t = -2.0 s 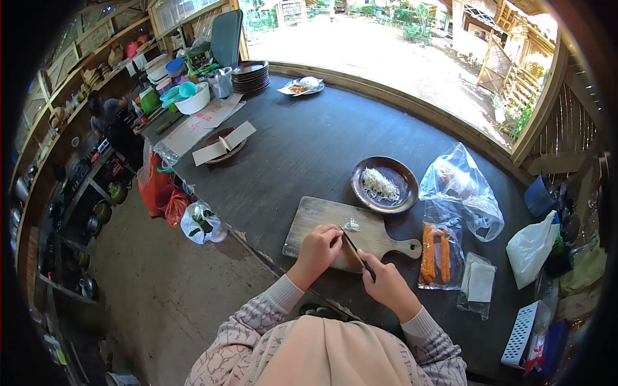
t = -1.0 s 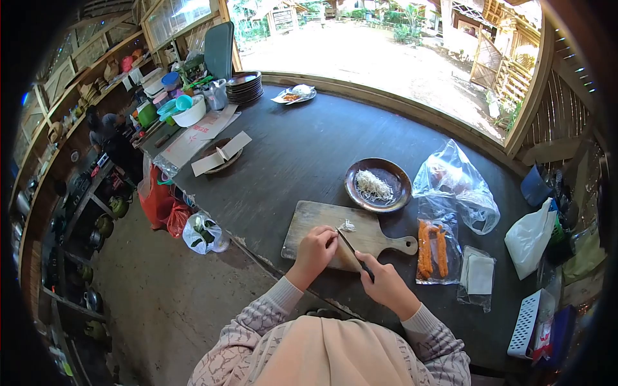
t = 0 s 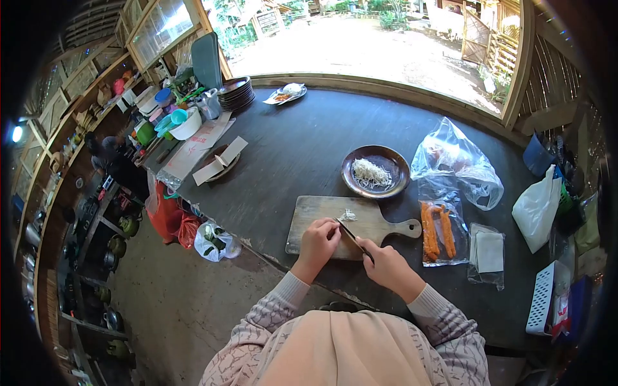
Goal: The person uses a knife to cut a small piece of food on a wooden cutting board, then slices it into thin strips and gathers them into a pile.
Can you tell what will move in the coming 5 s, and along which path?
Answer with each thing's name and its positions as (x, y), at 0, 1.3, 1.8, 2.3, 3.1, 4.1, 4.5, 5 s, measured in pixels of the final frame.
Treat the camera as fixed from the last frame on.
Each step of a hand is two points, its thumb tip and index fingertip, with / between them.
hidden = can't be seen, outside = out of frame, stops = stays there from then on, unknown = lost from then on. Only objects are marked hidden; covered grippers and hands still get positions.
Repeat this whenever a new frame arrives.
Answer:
left hand: (338, 230)/(338, 227) (337, 230)/(336, 226) (336, 229)/(336, 227) (337, 230)/(336, 226) (337, 231)/(337, 227) (344, 242)/(337, 228) (348, 245)/(337, 226) (348, 246)/(337, 226)

